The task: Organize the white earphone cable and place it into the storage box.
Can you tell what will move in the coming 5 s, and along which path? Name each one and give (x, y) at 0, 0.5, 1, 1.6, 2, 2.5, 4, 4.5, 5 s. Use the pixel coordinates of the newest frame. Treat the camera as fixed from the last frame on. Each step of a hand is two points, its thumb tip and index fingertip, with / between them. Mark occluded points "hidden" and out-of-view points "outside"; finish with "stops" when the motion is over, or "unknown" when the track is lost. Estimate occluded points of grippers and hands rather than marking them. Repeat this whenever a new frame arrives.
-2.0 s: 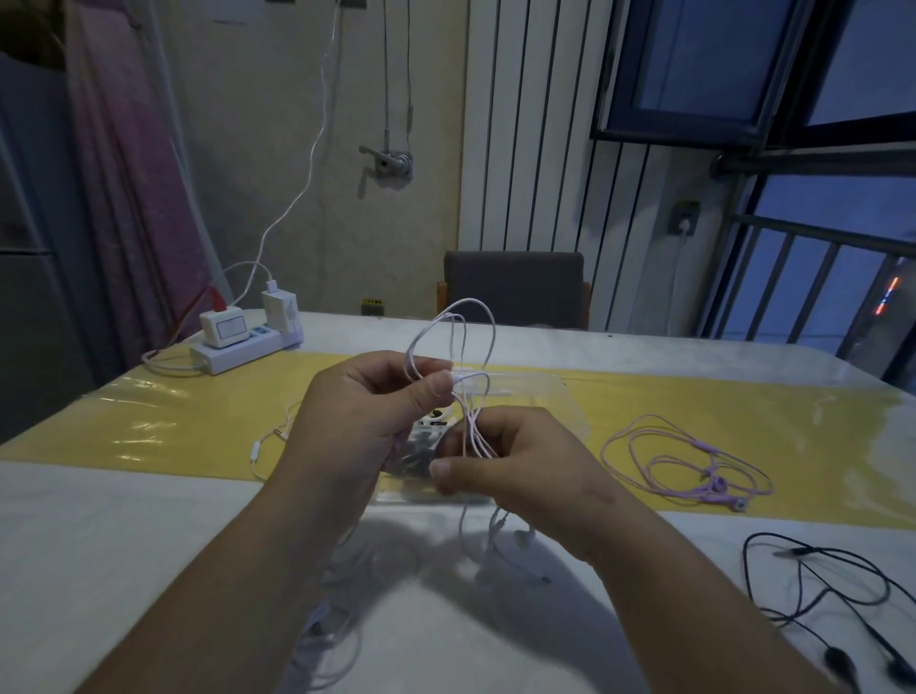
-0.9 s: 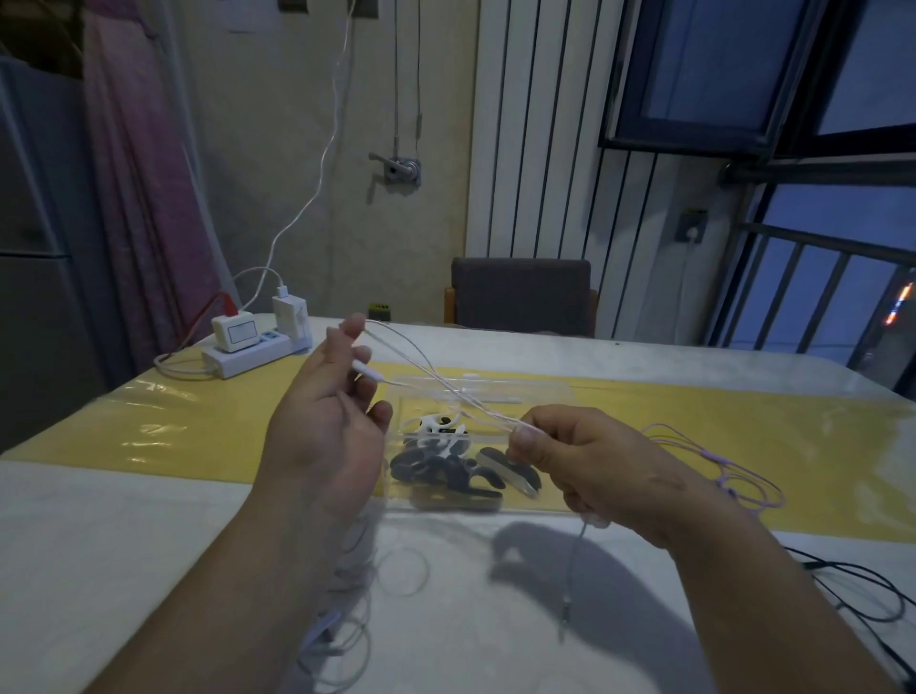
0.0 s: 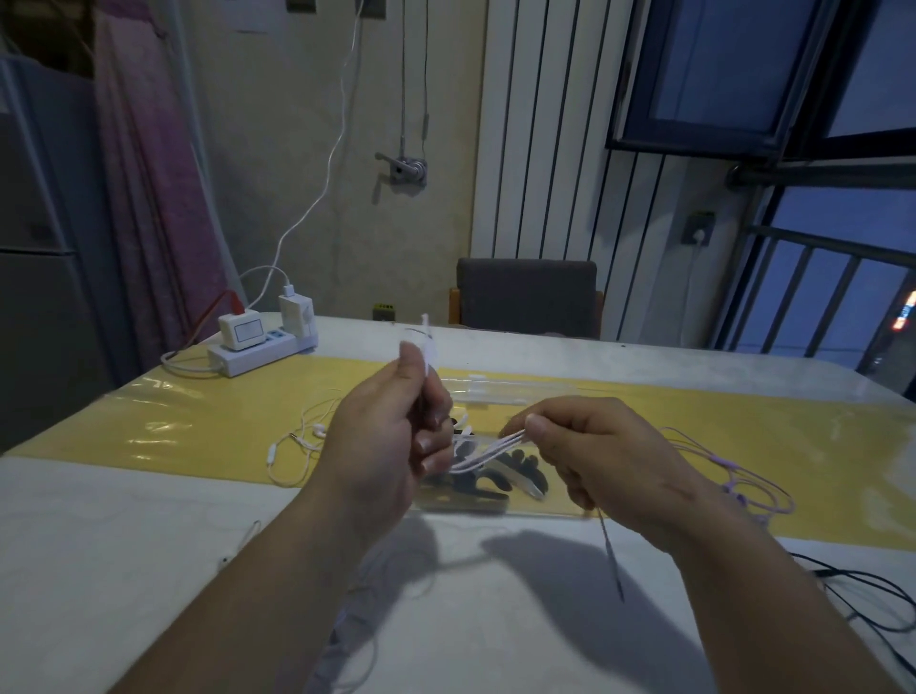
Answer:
white wired earphones: (479, 451) (505, 443) (514, 408) (476, 420) (465, 428) (556, 462) (572, 594) (555, 592) (554, 586)
left hand: (414, 342)/(434, 401) (485, 389)/(471, 453) (471, 400)/(489, 394) (428, 394)/(446, 363) (417, 392)/(434, 370) (489, 451)/(508, 446) (547, 571)/(558, 540) (532, 544)/(545, 536) (515, 543)/(526, 533)
right hand: (526, 416)/(507, 444) (512, 413)/(497, 372) (564, 409)/(573, 400) (505, 427)/(521, 439) (474, 453)/(510, 442) (574, 469)/(604, 463) (623, 602)/(602, 583) (579, 576)/(583, 584) (606, 560)/(582, 548)

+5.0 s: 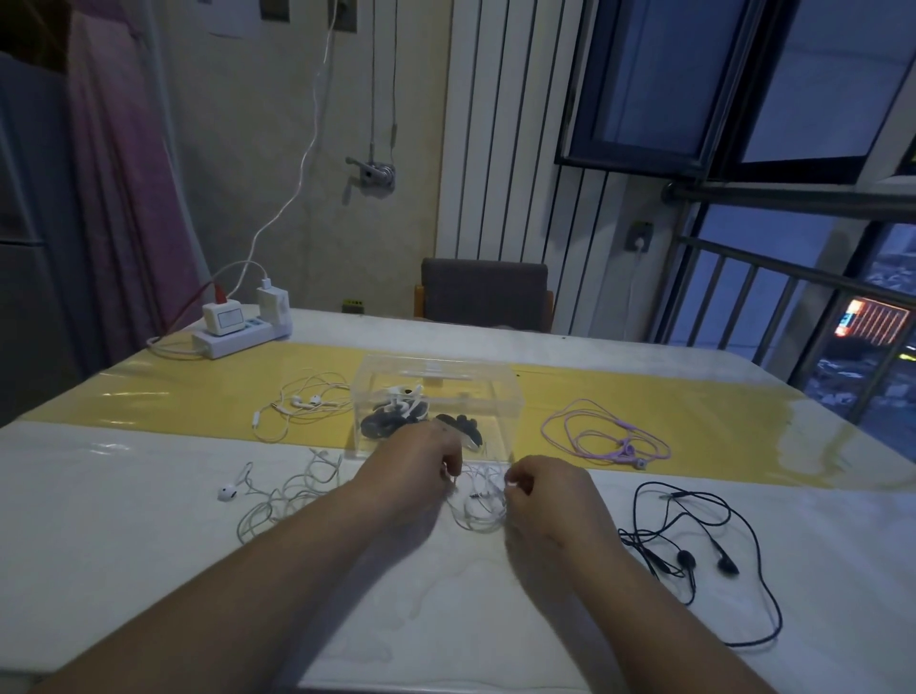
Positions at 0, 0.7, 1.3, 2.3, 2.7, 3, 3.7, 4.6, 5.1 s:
white wired earphones: (478, 501) (482, 479) stops
off-white wired earphones: (283, 495) (283, 495) (290, 510) (419, 411) (417, 397) (405, 397) (374, 380) (384, 392) (380, 398)
left hand: (453, 476)/(461, 470) (433, 443)/(455, 444) (304, 460)/(305, 452) (443, 455)/(447, 444) (412, 391)/(408, 400) (436, 400)/(429, 405) (261, 293)/(293, 315) (384, 349)/(396, 342) (347, 310)/(367, 343)
right hand: (518, 484)/(503, 479) (499, 435)/(492, 443) (303, 515)/(317, 448) (452, 348)/(462, 342) (461, 342)/(468, 340) (433, 361)/(450, 339) (497, 339)/(517, 313) (484, 334)/(485, 328) (435, 376)/(450, 408)

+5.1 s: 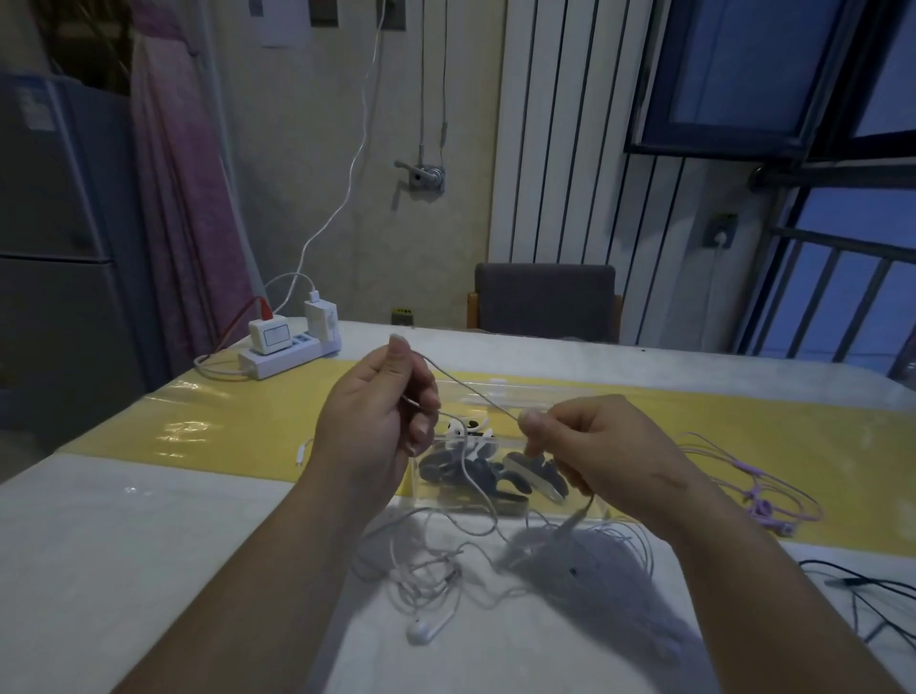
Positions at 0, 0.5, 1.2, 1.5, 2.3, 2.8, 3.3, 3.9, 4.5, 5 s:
off-white wired earphones: (465, 486) (470, 492) (484, 476) (504, 489) (498, 485) (459, 405) (454, 411) (479, 412) (495, 431) (477, 394)
left hand: (405, 335)/(430, 378) (431, 366)/(459, 387) (332, 355)/(358, 349) (308, 360)/(329, 345) (471, 382)/(463, 408) (322, 332)/(339, 354) (279, 333)/(297, 344) (372, 345)/(357, 345) (500, 404)/(494, 424) (406, 340)/(419, 370)
right hand: (517, 418)/(536, 459) (517, 391)/(499, 420) (518, 458)/(537, 489) (520, 401)/(509, 447) (503, 386)/(489, 432) (498, 450)/(490, 440) (523, 428)/(538, 448) (521, 390)/(502, 390) (503, 403)/(503, 388) (518, 415)/(516, 420)

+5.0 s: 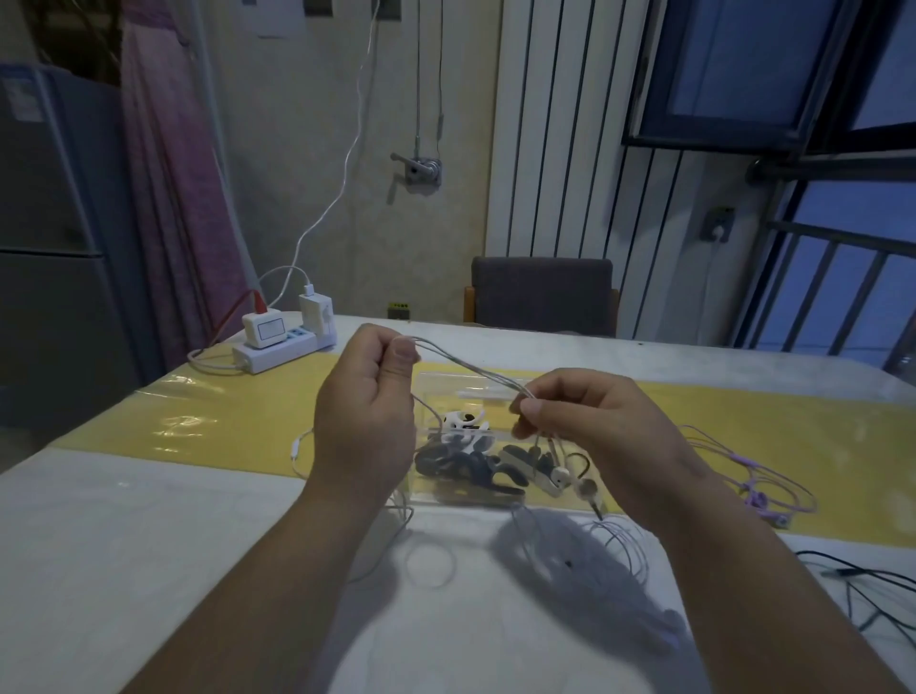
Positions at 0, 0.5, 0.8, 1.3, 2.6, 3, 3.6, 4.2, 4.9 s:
off-white wired earphones: (472, 386) (470, 386) (462, 387) (456, 395) (507, 415) (496, 407) (487, 397) (493, 421) (480, 395)
left hand: (400, 332)/(414, 362) (379, 330)/(400, 349) (363, 335)/(380, 351) (337, 334)/(366, 340) (513, 453)/(487, 458) (479, 393)/(462, 416) (438, 410)/(458, 386) (475, 442)/(498, 452) (448, 377)/(444, 390)
right hand: (514, 407)/(513, 412) (505, 431)/(500, 430) (503, 432)/(514, 456) (519, 442)/(475, 418) (539, 377)/(532, 380) (532, 399)/(522, 408) (526, 402)/(519, 421) (513, 402)/(504, 413) (519, 400)/(498, 426)

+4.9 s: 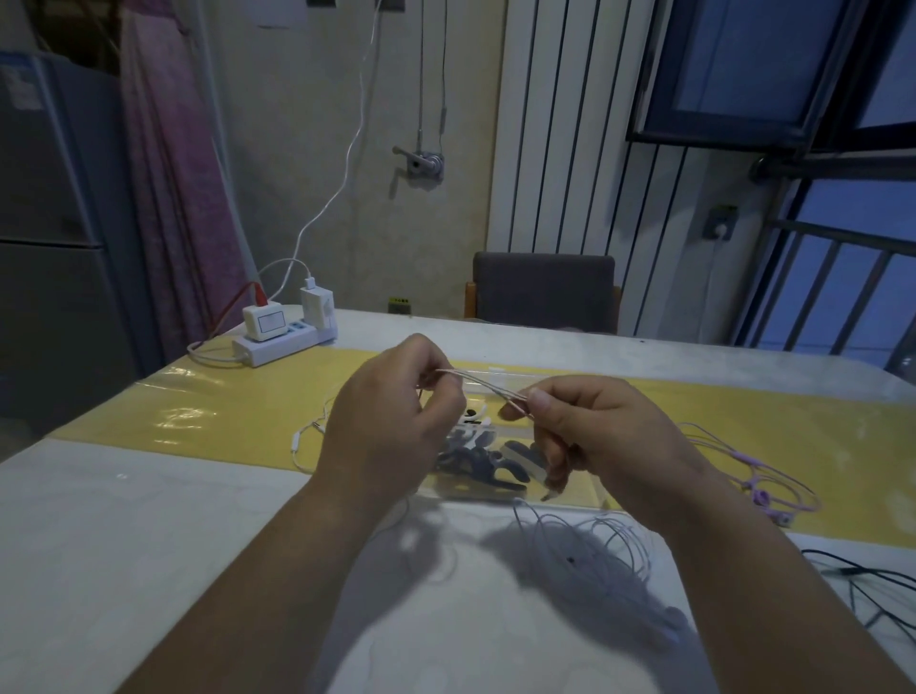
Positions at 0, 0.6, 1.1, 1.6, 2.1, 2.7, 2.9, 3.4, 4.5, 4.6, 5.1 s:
off-white wired earphones: (484, 389) (491, 385) (506, 380) (506, 393) (512, 395) (504, 390) (503, 390) (503, 417) (502, 392) stops
left hand: (451, 371)/(447, 384) (461, 377)/(462, 378) (481, 374)/(453, 383) (475, 412)/(465, 428) (506, 441)/(490, 397) (489, 399)/(490, 416) (470, 381)/(468, 401) (498, 390)/(428, 424) (461, 378)/(450, 411) (465, 380)/(451, 412) (483, 381)/(453, 411)
right hand: (524, 395)/(502, 422) (539, 394)/(515, 404) (570, 362)/(548, 394) (549, 369)/(530, 398) (564, 356)/(539, 372) (547, 368)/(525, 384) (555, 354)/(519, 380) (511, 490)/(492, 482) (533, 453)/(506, 438) (511, 438)/(504, 432) (519, 383)/(497, 438)

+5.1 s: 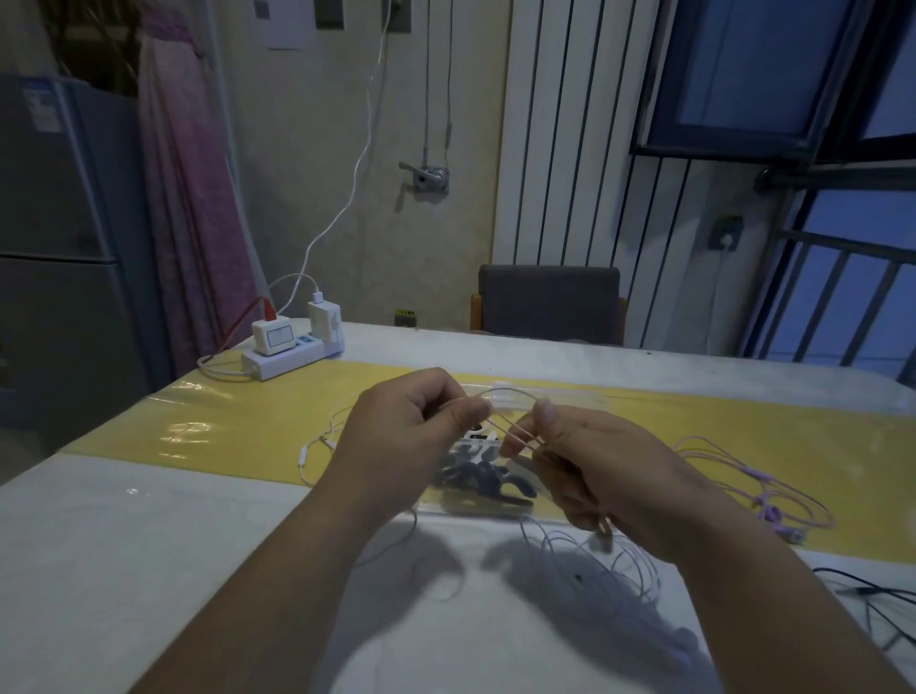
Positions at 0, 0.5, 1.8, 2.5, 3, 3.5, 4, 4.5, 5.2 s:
off-white wired earphones: (508, 412) (502, 415) (488, 421) (486, 420) (491, 424) (499, 415) (506, 409) (543, 418) (490, 423)
left hand: (489, 397)/(459, 427) (462, 369)/(434, 406) (462, 366)/(432, 406) (475, 377)/(456, 410) (484, 388)/(466, 416) (472, 373)/(449, 408) (473, 382)/(470, 411) (507, 451)/(478, 492) (481, 408)/(501, 421)
right hand: (525, 400)/(503, 454) (550, 516)/(497, 465) (520, 489)/(491, 445) (529, 449)/(504, 443) (460, 475)/(456, 467) (528, 491)/(507, 476) (544, 401)/(515, 411) (630, 338)/(630, 388) (556, 382)/(560, 427)

